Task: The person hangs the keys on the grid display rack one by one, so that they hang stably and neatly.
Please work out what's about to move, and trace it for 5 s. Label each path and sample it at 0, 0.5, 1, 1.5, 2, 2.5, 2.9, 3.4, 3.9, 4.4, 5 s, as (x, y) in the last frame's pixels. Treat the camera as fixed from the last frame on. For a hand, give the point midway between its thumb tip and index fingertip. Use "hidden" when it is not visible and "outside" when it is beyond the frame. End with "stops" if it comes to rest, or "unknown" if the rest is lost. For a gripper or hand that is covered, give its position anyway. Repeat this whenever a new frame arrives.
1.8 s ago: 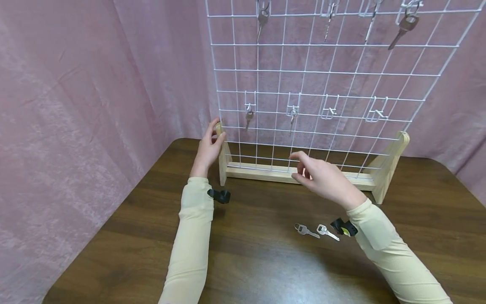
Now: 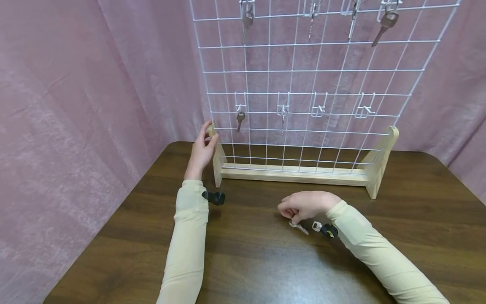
silver key with ring: (298, 226) (296, 220) (294, 188) (307, 141) (324, 125) (322, 122) (321, 122) (316, 125) (317, 118) stops
right hand: (289, 221) (294, 209) (292, 182) (308, 131) (326, 112) (326, 109) (324, 110) (321, 113) (326, 112) (314, 173) (314, 219)

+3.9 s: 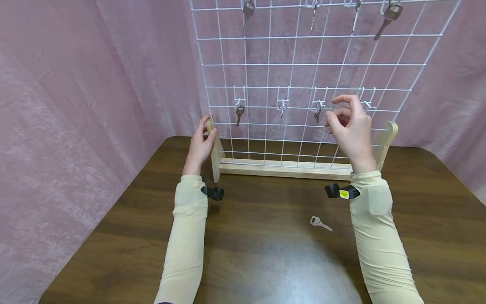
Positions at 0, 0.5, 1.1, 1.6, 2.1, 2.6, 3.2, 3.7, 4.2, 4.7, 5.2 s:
silver key with ring: (320, 223) (320, 223) (320, 223) (320, 223) (320, 228) (318, 219) (325, 202) (332, 181) (349, 161) (351, 138) (359, 131)
right hand: (327, 107) (313, 169) (312, 214) (314, 220) (314, 216) (319, 209) (326, 196) (332, 175) (348, 151) (353, 125) (362, 116)

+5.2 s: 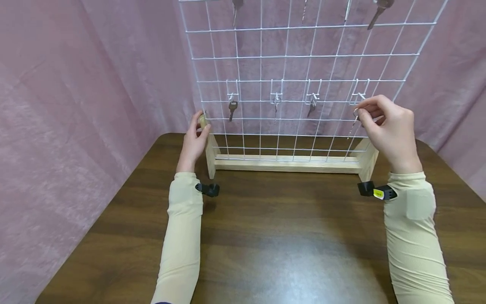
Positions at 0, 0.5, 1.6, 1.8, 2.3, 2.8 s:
silver key with ring: (354, 124) (366, 116) (361, 113) stops
right hand: (356, 108) (373, 99) (366, 102) (366, 102) (369, 101) (381, 100)

